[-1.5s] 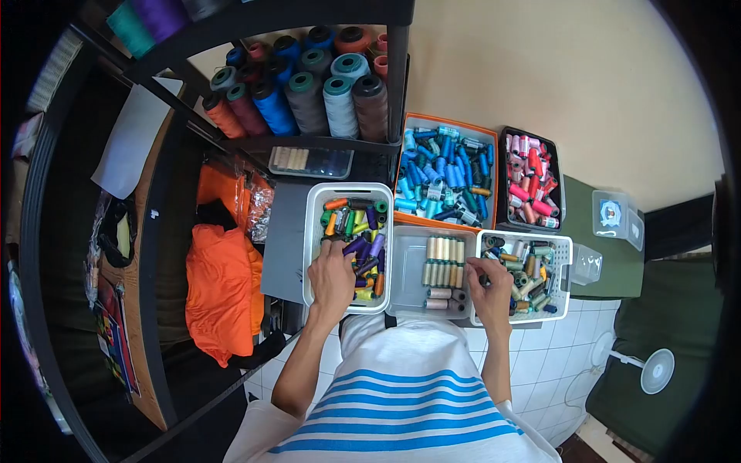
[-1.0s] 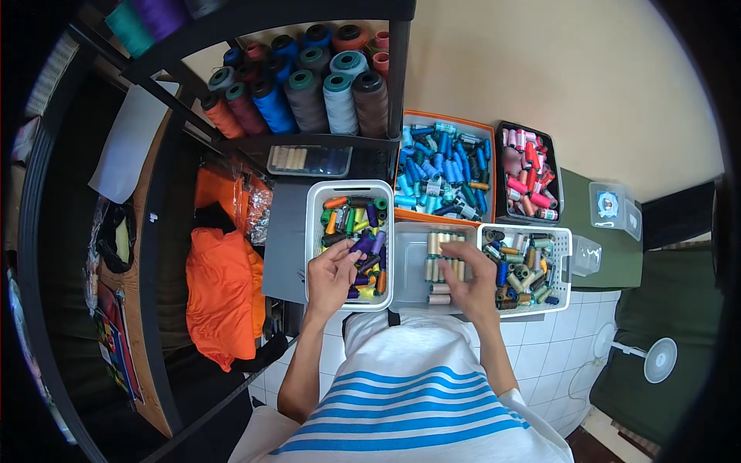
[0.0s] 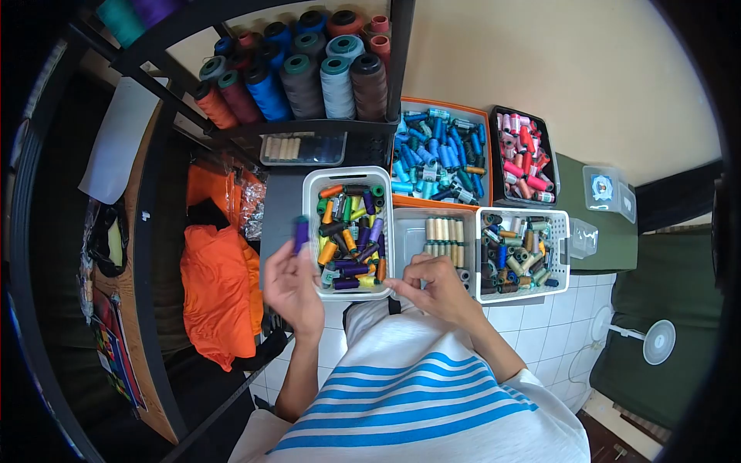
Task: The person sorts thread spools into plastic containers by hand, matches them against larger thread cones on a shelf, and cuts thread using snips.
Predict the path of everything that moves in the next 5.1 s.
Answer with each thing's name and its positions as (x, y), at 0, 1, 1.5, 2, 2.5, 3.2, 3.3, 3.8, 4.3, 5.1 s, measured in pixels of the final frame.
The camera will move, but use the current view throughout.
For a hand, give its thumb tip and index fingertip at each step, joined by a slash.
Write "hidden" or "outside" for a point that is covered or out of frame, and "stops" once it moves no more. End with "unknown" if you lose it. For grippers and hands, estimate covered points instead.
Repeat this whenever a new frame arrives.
dark purple thread spool: (302, 235) (329, 247) (360, 274) stops
yellow thread spool: hidden hidden hidden hidden hidden (341, 214) (346, 220) (413, 248) (448, 253) (444, 234)
left hand: (308, 254)/(296, 244) (337, 255)/(332, 249) (356, 281)/(354, 267) (355, 215)/(359, 206) (358, 214)/(358, 184) (351, 218)/(343, 210) (353, 218)/(344, 211) (378, 235)/(378, 223) (368, 212)/(376, 189) (366, 207)/(359, 175)
right hand: (390, 288)/(401, 289) (355, 238)/(353, 232) (390, 223)/(384, 206) (420, 237)/(418, 225) (405, 249)/(402, 237) (400, 255)/(397, 245) (407, 248)/(405, 233) (405, 264)/(401, 244) (433, 264)/(429, 248) (430, 242)/(421, 235)

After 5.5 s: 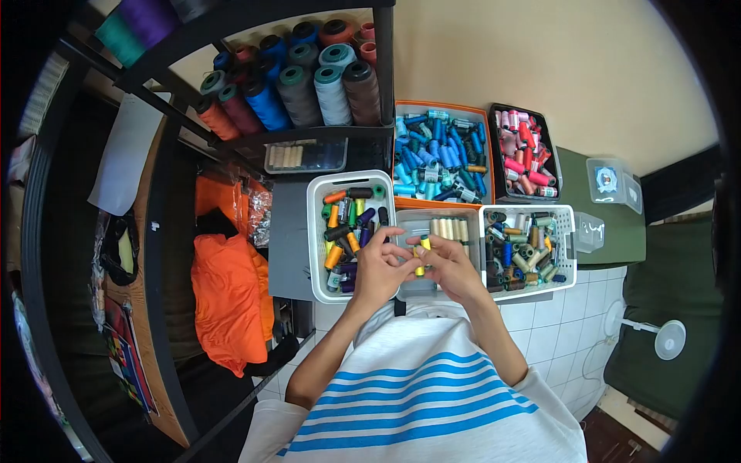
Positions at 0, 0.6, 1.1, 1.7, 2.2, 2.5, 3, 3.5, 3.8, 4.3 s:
yellow thread spool: (425, 244) (446, 230) (417, 232) (408, 247) (407, 232) stops
yellow thread spool: (419, 267) (441, 245) (402, 240) (402, 247) (402, 232) stops
left hand: (421, 261)/(405, 234) (373, 239)/(368, 225) (381, 239)/(373, 236) (372, 242)/(361, 230) (363, 225)/(357, 220) (374, 222)/(370, 218) (373, 228)/(374, 219) (371, 236)/(373, 222) stops
right hand: (418, 248)/(407, 244) (438, 232)/(432, 225) (408, 233)/(409, 227) (408, 261)/(413, 244) (411, 246)/(410, 229) (411, 248)/(412, 237) (409, 250)/(411, 231) (408, 249)/(401, 229) (409, 249)/(406, 230) (409, 246)/(410, 234)

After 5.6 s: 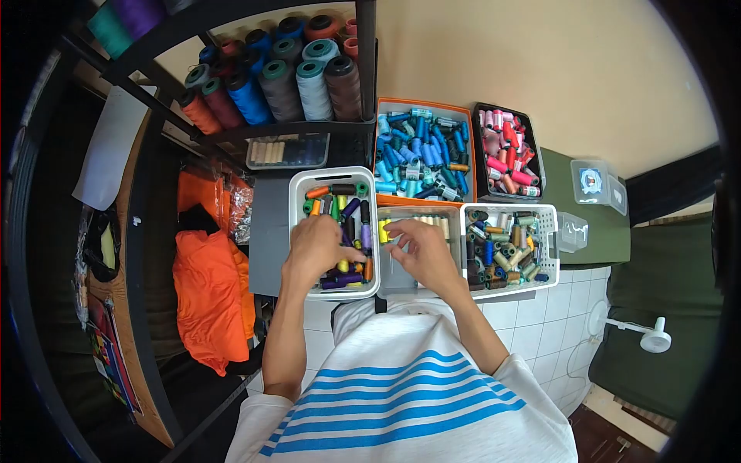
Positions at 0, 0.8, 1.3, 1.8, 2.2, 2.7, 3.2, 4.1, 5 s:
yellow thread spool: (343, 265) (353, 257) (380, 266) (402, 230) (412, 219) (392, 227) stops
yellow thread spool: hidden hidden hidden hidden hidden hidden hidden (362, 238) (397, 222)
left hand: (351, 251)/(326, 245) (353, 267)/(354, 249) (359, 275)/(374, 243) (334, 226)/(343, 228) (314, 219)/(298, 193) (335, 253)/(333, 242) (359, 265)/(357, 259) (367, 266)/(364, 247) (298, 252)/(295, 246)
right hand: (390, 247)/(388, 228) (359, 272)/(356, 246) (396, 279)/(377, 224) (410, 245)/(411, 215) (413, 230)/(421, 220) (395, 236)/(398, 227) (401, 241)/(406, 232) (390, 256)/(387, 256) (402, 234)/(406, 229)

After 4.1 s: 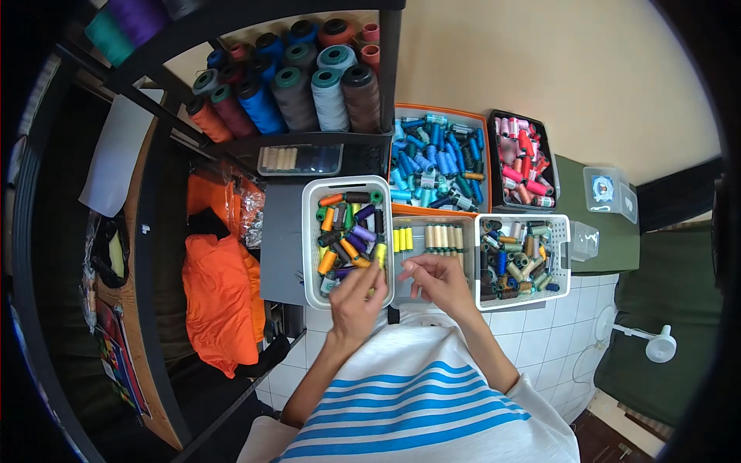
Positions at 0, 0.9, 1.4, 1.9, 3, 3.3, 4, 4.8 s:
yellow thread spool: (380, 255) (413, 233) stops
pale yellow thread spool: hidden (366, 290) (366, 290) (366, 290) (401, 274) (422, 254) (419, 241) (421, 232)
left hand: (382, 278)/(379, 260) (312, 263)/(309, 257) (364, 290)/(364, 274) (351, 266)/(345, 251) (403, 268)/(395, 264) (419, 260)/(411, 259) (423, 294)/(417, 281) (425, 296)/(417, 290)
right hand: (405, 268)/(402, 268) (416, 243)/(420, 238) (416, 247)/(418, 240) (421, 253)/(426, 246) (407, 296)/(396, 255) (423, 275)/(421, 241) (424, 252)/(421, 234) (399, 266)/(397, 250)

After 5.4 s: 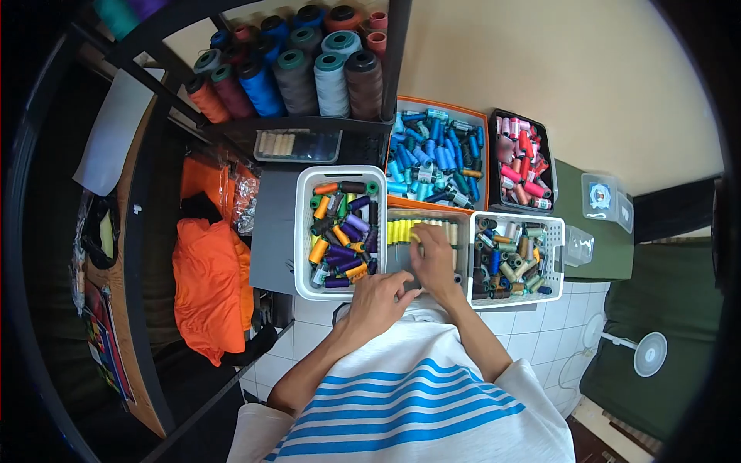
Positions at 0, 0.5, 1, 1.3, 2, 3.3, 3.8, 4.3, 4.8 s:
amber orange thread spool: (471, 172) (471, 172) (471, 172) (471, 172) (471, 172) (471, 172) (419, 195) (360, 221) (300, 248)
left hand: (414, 293)/(409, 282) (403, 293)/(403, 284) (345, 253)/(324, 229) (345, 231)/(324, 212) (340, 266)/(343, 234) (332, 227)/(339, 209) (349, 210)/(344, 180) (292, 237)/(289, 229) (304, 250)/(311, 235)
right hand: (413, 245)/(410, 235) (404, 250)/(401, 233) (395, 249)/(394, 241) (391, 253)/(388, 246) (388, 256)/(386, 249) (363, 290)/(358, 278) (470, 169)/(468, 162) (452, 206)/(464, 199) (350, 268)/(343, 256)

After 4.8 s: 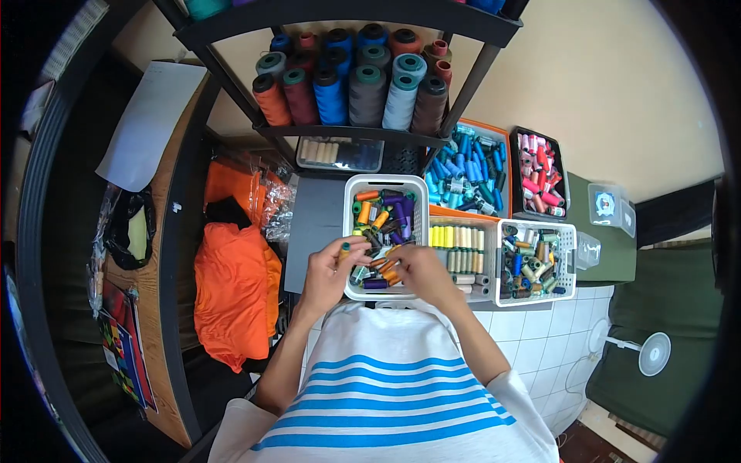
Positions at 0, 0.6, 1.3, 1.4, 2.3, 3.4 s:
amber orange thread spool: (344, 252) (339, 247) (300, 228) (293, 225) (397, 248) (352, 238)
left hand: (360, 252)/(364, 238) (355, 255)/(356, 243) (290, 216)/(290, 223) (307, 226)/(313, 229) (407, 256)/(397, 232) (375, 245)/(373, 249)
right hand: (397, 270)/(390, 258) (381, 269)/(377, 263) (378, 269)/(378, 269) (376, 269)/(376, 269) (397, 257)/(389, 250) (406, 242)/(401, 211)

